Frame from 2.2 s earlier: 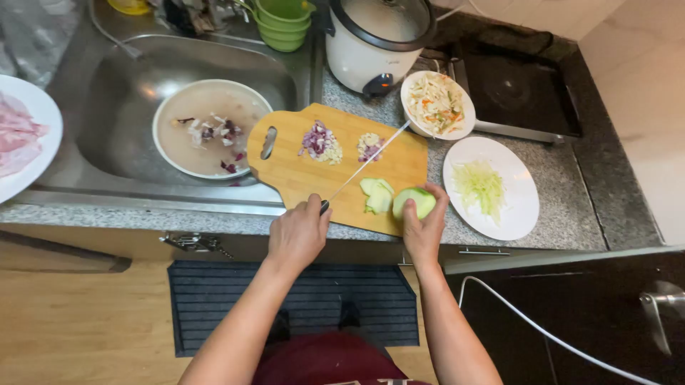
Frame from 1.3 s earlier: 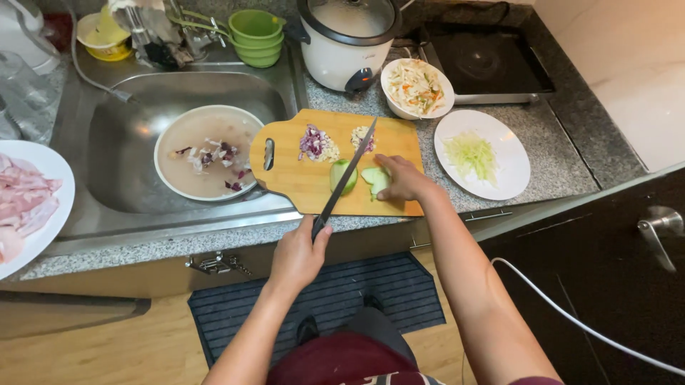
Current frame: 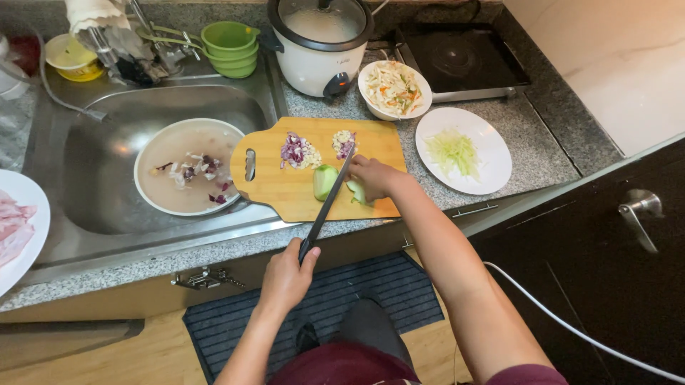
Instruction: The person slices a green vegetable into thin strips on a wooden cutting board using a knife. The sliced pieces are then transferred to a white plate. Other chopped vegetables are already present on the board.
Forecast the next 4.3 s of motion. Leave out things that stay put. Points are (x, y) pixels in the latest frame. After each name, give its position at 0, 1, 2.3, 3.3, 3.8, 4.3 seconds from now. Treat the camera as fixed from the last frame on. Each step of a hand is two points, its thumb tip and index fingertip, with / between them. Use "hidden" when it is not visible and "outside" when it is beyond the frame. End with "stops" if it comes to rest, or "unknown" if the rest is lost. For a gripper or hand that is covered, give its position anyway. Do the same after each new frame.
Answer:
black-handled kitchen knife: (326, 205) (330, 206) (355, 212) (355, 202) stops
stack of green vegetable slices: (358, 190) (361, 193) (373, 196) (365, 197) stops
left hand: (317, 251)/(307, 254) (320, 248)/(313, 250) (345, 252)/(338, 236) (348, 231)/(339, 233) (347, 235)/(338, 240) (348, 233)/(339, 239)
right hand: (373, 202)/(351, 180) (364, 203)/(355, 188) (377, 192)/(374, 184) (368, 192)/(366, 190) stops

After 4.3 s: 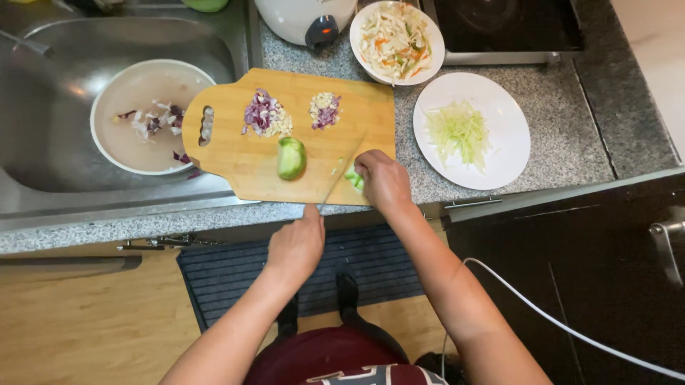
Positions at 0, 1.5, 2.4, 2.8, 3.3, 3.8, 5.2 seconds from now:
black-handled kitchen knife: (334, 187) (330, 180) (341, 182) (338, 188) (348, 184) (343, 175) (352, 176)
left hand: (320, 222)/(311, 225) (321, 214)/(310, 217) (329, 215)/(320, 218) (323, 221)/(312, 225) (332, 214)/(324, 217) (332, 204)/(322, 206) (340, 208)/(330, 210)

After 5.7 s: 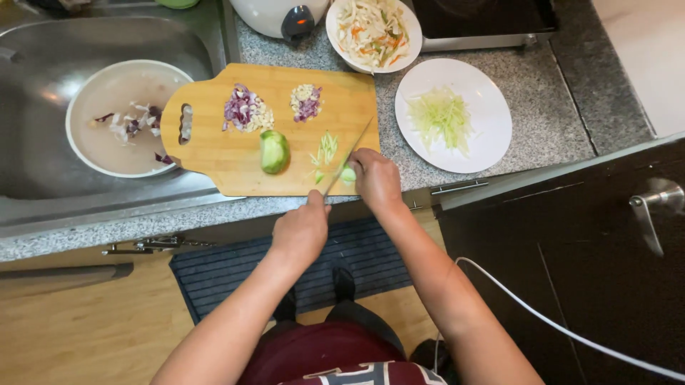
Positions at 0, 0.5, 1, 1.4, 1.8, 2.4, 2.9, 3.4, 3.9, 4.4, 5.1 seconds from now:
black-handled kitchen knife: (337, 175) (331, 167) (327, 180) (335, 179) (334, 189) (335, 193) (337, 183) (338, 180) (321, 177) (279, 225) (271, 227)
left hand: (326, 208)/(313, 213) (323, 199)/(313, 203) (319, 214)/(309, 219) (327, 215)/(322, 219) (324, 230)/(322, 229) (333, 229)/(321, 231) (324, 220)/(320, 221) (327, 219)/(323, 219) (298, 207)/(295, 201) (267, 268)/(242, 255) (269, 270)/(245, 267)
right hand: (351, 166)/(350, 165) (349, 167)/(349, 166) (344, 170)/(344, 168) (344, 174)/(343, 169) (342, 179)/(342, 175) (343, 179)/(343, 177) (344, 177)/(344, 176) (344, 176)/(345, 175) (362, 161)/(341, 145) (341, 164)/(310, 166) (324, 206)/(321, 201)

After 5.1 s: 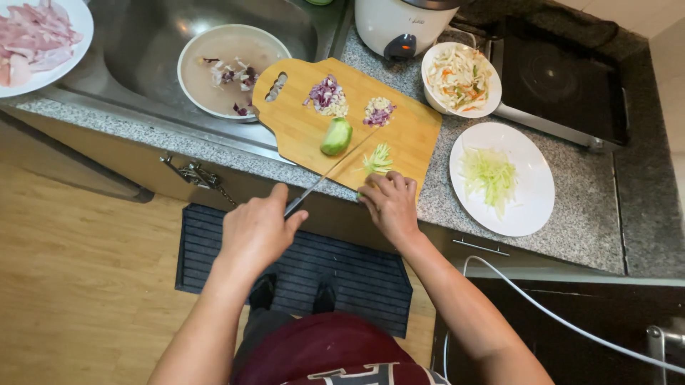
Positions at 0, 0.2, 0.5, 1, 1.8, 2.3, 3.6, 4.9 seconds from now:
black-handled kitchen knife: (316, 184) (333, 201) (351, 206) (357, 195) (356, 195) (361, 200) (353, 178) (367, 202)
stack of green vegetable slices: (393, 188) (391, 189) (405, 193) (408, 198) stops
left hand: (299, 217)/(280, 209) (324, 227)/(307, 217) (334, 234)/(323, 225) (334, 228)/(344, 197) (326, 229)/(344, 200) (328, 233)/(350, 205) (333, 211)/(349, 179) (344, 235)/(356, 208)
right hand: (359, 196)/(360, 191) (385, 181)/(387, 180) (409, 171)/(412, 167) (393, 178)/(395, 176) (388, 178)/(390, 176) (390, 178)/(391, 177) (388, 170)/(384, 166) (410, 162)/(412, 154)

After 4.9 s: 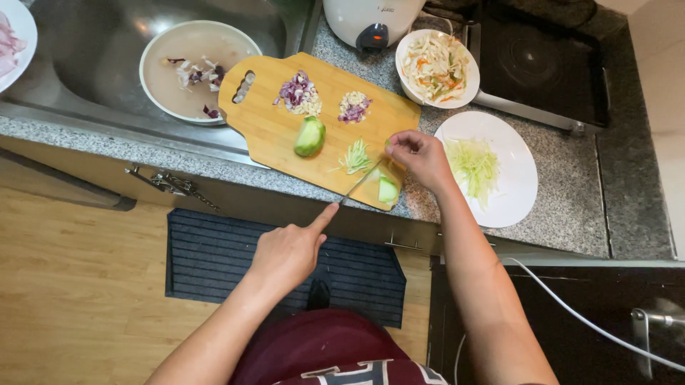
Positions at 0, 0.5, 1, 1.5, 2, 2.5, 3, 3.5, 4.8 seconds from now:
black-handled kitchen knife: (342, 201) (339, 194) (339, 192) (337, 190) (352, 196) (355, 196) (360, 186) (340, 194) (330, 189)
left hand: (320, 237)/(332, 207) (319, 232)/(329, 200) (318, 231)/(330, 198) (317, 227)/(330, 193) (329, 242)/(344, 199) (329, 244)/(346, 199) (335, 232)/(352, 188) (329, 227)/(332, 192) (323, 204)/(336, 178)
right hand: (388, 154)/(390, 146) (382, 172)/(379, 169) (376, 172)/(374, 169) (383, 167)/(384, 167) (379, 173)/(380, 171) (378, 175)/(379, 174) (377, 175)/(377, 174) (373, 169)/(374, 164) (378, 175)/(377, 173)

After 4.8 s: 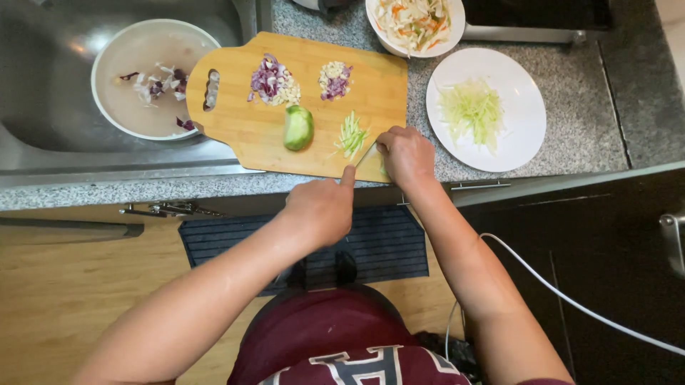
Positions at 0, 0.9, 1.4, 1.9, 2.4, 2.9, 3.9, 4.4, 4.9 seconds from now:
black-handled kitchen knife: (341, 183) (342, 185) (349, 184) (335, 173) (325, 165) (320, 166) (332, 169) (340, 173) (336, 181)
stack of green vegetable slices: (397, 172) (397, 172) (397, 172) (397, 172) (388, 167) (380, 163) (375, 159) (370, 155) (371, 153)
left hand: (339, 202)/(343, 168) (339, 204)/(340, 176) (345, 202)/(347, 170) (321, 203)/(327, 163) (307, 189)/(318, 154) (301, 196)/(316, 158) (308, 194)/(324, 160) (320, 202)/(335, 168) (320, 214)/(325, 188)
right hand: (383, 149)/(381, 147) (380, 149)/(379, 146) (380, 148)/(379, 146) (380, 148)/(377, 147) (361, 152)/(363, 147) (371, 185)/(383, 153) (383, 181)/(377, 165) (376, 167)/(371, 163) (380, 167)/(374, 156)

